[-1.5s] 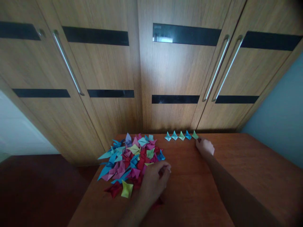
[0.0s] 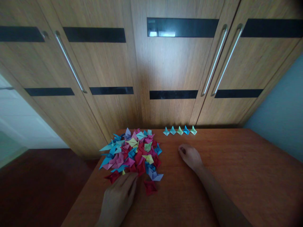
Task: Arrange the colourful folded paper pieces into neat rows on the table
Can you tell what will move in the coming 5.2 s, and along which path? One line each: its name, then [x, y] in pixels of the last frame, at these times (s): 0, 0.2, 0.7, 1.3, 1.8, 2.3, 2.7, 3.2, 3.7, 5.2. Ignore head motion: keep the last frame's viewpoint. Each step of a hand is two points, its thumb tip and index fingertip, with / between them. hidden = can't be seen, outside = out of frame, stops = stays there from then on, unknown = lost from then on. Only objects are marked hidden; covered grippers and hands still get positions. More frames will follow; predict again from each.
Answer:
red folded paper piece: [141, 168] [142, 158] [170, 147] [185, 134] [200, 130] stops
red folded paper piece: [150, 187] [150, 187] [150, 187] [150, 187] [150, 187] [150, 187] [150, 187] [150, 187] [150, 187] [164, 159]
left hand: [133, 181]/[137, 175] [136, 170]/[140, 164] [165, 149]/[171, 146] [161, 151]/[163, 147] [160, 152]/[165, 150] [158, 151]/[164, 149] [157, 151]/[163, 148] [150, 146]/[154, 142] [150, 164]/[156, 163] [160, 158]/[162, 156]
right hand: [181, 150]/[179, 151] [179, 149]/[176, 149] [175, 147]/[173, 148] [192, 138]/[191, 139] [202, 133]/[204, 135] [201, 133]/[204, 135] [201, 135]/[207, 135] [202, 144]/[202, 144] [180, 155]/[178, 154] [168, 159]/[168, 161]

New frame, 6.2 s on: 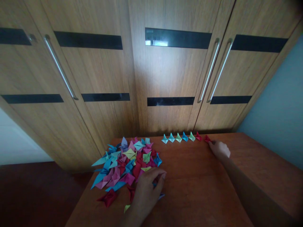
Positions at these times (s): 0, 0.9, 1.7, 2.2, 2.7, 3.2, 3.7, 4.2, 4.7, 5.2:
yellow folded paper piece: [127, 207] [127, 207] [130, 217] [132, 207] [177, 163] [178, 167] [191, 149] [217, 142] [212, 136] [212, 136]
left hand: [163, 174]/[168, 176] [162, 174]/[166, 176] [124, 224]/[124, 212] [123, 213]/[124, 210] [166, 161]/[170, 159] [171, 164]/[175, 164] [170, 166]/[173, 164] [165, 178]/[172, 178] [168, 183]/[176, 182] [164, 181]/[173, 178]
right hand: [209, 142]/[212, 143] [206, 140]/[209, 141] [212, 148]/[212, 150] [211, 149]/[210, 151] [196, 152]/[191, 152] [180, 165]/[179, 166] [196, 152]/[194, 153] [218, 145]/[221, 146] [213, 139]/[216, 141] [214, 141]/[217, 142]

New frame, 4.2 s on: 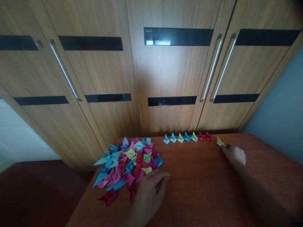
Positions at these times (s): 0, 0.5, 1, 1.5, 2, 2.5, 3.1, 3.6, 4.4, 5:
yellow folded paper piece: [221, 143] [216, 137] stops
lavender folded paper piece: [157, 199] [157, 199] [157, 199] [157, 199] [155, 197] [154, 185] [172, 169] [209, 137] [225, 137] [224, 137]
left hand: [165, 179]/[172, 179] [167, 184]/[176, 184] [164, 182]/[173, 180] [148, 188]/[155, 181] [146, 197]/[153, 195] [145, 186]/[149, 184] [165, 168]/[168, 169] [162, 178]/[165, 183] [165, 188]/[170, 194] [164, 185]/[168, 190]
right hand: [222, 146]/[225, 146] [217, 140]/[220, 141] [218, 141]/[221, 142] [213, 151]/[213, 152] [191, 159]/[191, 162] [183, 163]/[182, 165] [176, 169]/[176, 173] [215, 143]/[213, 145] [225, 142]/[229, 142] [227, 143]/[230, 143]

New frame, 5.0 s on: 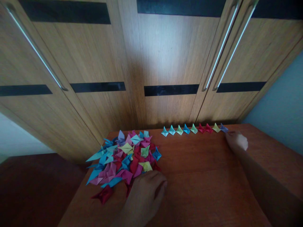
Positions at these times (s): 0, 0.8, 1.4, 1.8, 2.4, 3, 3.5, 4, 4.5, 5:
blue folded paper piece: [146, 188] [146, 188] [147, 189] [150, 186] [148, 176] [173, 164] [175, 169] [222, 136] [224, 133] [223, 133]
left hand: [163, 182]/[167, 187] [144, 177]/[147, 173] [141, 185]/[149, 177] [143, 187]/[149, 184] [140, 175]/[145, 169] [169, 162]/[172, 158] [171, 166]/[172, 166] [187, 188]/[191, 192] [185, 187]/[189, 192] [185, 190]/[191, 195]
right hand: [226, 134]/[229, 134] [185, 149]/[184, 150] [184, 151]/[183, 151] [185, 151]/[183, 152] [186, 151]/[183, 151] [176, 162]/[174, 161] [179, 166]/[179, 168] [225, 141]/[225, 141] [225, 137]/[228, 139] [223, 137]/[227, 138]

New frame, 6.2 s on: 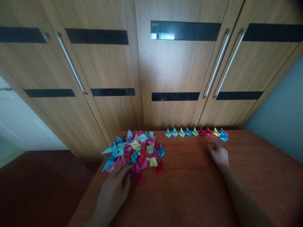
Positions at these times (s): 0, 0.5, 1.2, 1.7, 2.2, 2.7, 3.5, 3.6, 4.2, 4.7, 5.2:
red folded paper piece: [138, 178] [141, 180] [178, 152] [183, 157] [203, 141] [217, 138] [216, 136] stops
left hand: [129, 176]/[134, 167] [133, 183]/[138, 179] [172, 154]/[176, 153] [180, 157]/[179, 154] [182, 159]/[185, 161] [186, 163]/[189, 166] [187, 165]/[190, 168] [188, 165]/[190, 168] [186, 165]/[190, 168] [184, 178]/[189, 180] [157, 175]/[156, 167]
right hand: [209, 145]/[209, 143] [208, 145]/[208, 144] [196, 146]/[193, 146] [187, 157]/[185, 158] [209, 145]/[207, 146] [219, 140]/[222, 141] [217, 139]/[220, 139] [217, 139]/[220, 139] [198, 143]/[197, 144] [192, 147]/[190, 148] [190, 147]/[188, 148]

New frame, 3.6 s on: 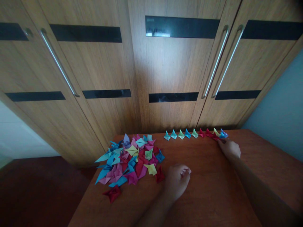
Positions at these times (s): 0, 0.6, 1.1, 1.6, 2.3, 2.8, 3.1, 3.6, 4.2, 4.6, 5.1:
red folded paper piece: [160, 175] [160, 175] [160, 175] [160, 175] [161, 176] [175, 165] [174, 166] [193, 145] [209, 137] stops
left hand: [190, 172]/[193, 175] [188, 172]/[192, 175] [187, 186]/[192, 189] [157, 185]/[156, 176] [154, 180]/[157, 175] [170, 165]/[175, 162] [172, 167]/[173, 165] [174, 170]/[176, 167] [178, 175]/[182, 176] stops
right hand: [217, 140]/[220, 140] [199, 146]/[198, 146] [193, 150]/[191, 151] [190, 151]/[189, 151] [190, 152]/[188, 153] [179, 167]/[176, 165] [179, 166]/[177, 167] [199, 149]/[197, 151] [210, 141]/[212, 143] [209, 140]/[212, 142] [208, 144]/[211, 147]

